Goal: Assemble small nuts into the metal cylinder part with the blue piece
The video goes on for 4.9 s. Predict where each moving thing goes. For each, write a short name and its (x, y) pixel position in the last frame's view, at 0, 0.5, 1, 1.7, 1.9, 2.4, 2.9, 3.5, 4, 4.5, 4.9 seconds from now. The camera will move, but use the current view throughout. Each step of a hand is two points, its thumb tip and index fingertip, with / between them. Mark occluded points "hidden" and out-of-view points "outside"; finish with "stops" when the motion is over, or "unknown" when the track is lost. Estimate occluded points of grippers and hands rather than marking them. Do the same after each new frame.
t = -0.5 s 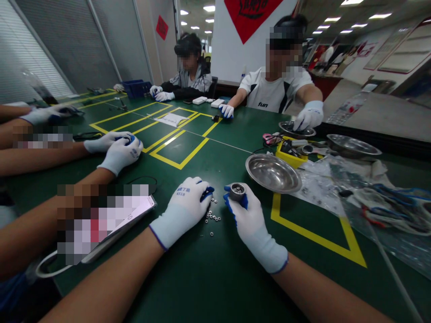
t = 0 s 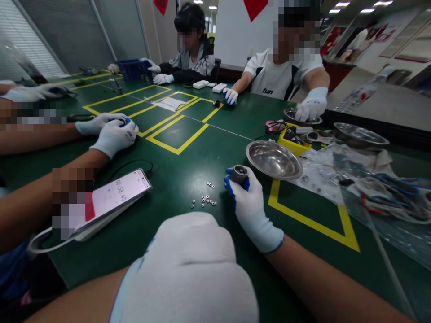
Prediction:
gray metal cylinder part: (239, 175) (240, 174) (240, 175) (244, 183) (244, 183) (245, 185) stops
right hand: (229, 177)/(227, 174) (230, 178)/(227, 174) (228, 179)/(228, 174) (229, 180)/(231, 182) (228, 181)/(231, 186) (229, 183)/(230, 191) (229, 183)/(233, 190) (228, 187)/(233, 187) stops

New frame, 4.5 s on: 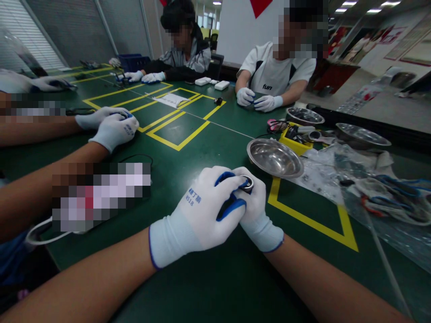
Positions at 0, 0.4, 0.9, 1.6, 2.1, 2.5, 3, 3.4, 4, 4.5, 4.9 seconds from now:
gray metal cylinder part: (247, 185) (245, 184) (244, 184) (244, 183) (237, 184) (240, 180) (234, 183) (231, 180) (231, 180) (233, 184) (244, 189)
left hand: (241, 205)/(249, 185) (241, 204)/(248, 185) (241, 204)/(246, 185) (203, 170)/(210, 165) (208, 181)/(207, 182) (211, 180)/(213, 175) (228, 194)/(235, 182) (227, 188)/(230, 182) (227, 188)/(229, 186) (230, 196)/(233, 193) (241, 203)/(245, 198)
right hand: (229, 185)/(231, 186) (227, 183)/(230, 186) (227, 182)/(229, 186) (227, 181)/(229, 184) (220, 180)/(224, 180) (223, 175)/(223, 176) (220, 183)/(220, 180) (222, 180)/(222, 175) (223, 182)/(220, 175) (228, 179)/(226, 183) (240, 179)/(237, 181)

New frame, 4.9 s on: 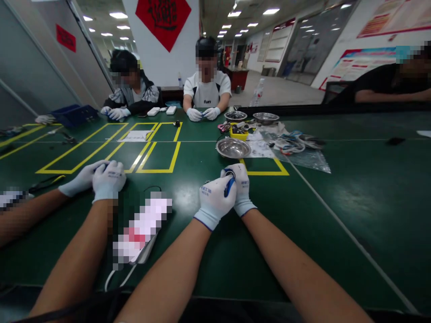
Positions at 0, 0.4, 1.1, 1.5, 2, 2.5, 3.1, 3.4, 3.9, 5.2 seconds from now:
gray metal cylinder part: (230, 175) (242, 182) (236, 176) stops
left hand: (233, 183)/(233, 180) (244, 193)/(244, 185) (235, 181)/(237, 182) (235, 178)/(237, 180) (234, 178)/(236, 182) (234, 178)/(236, 182) (235, 178)/(236, 181) stops
right hand: (224, 171)/(224, 173) (234, 177)/(234, 181) (232, 178)/(229, 175) stops

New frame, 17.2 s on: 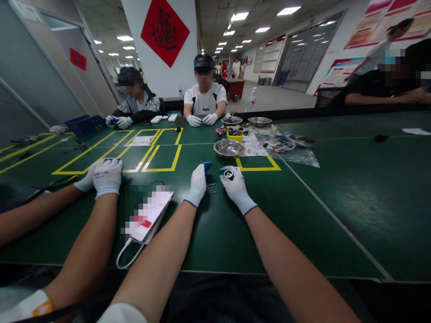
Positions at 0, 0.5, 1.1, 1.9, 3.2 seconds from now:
gray metal cylinder part: (228, 175) (229, 175) (229, 175) (220, 181) (219, 182)
left hand: (203, 164)/(211, 164) (201, 161)/(213, 167) (194, 159)/(213, 164) (194, 155)/(214, 158) (195, 156)/(215, 158)
right hand: (222, 176)/(220, 172) (221, 176)/(221, 172) (220, 176)/(220, 172) (212, 174)/(215, 175) (214, 173)/(212, 173)

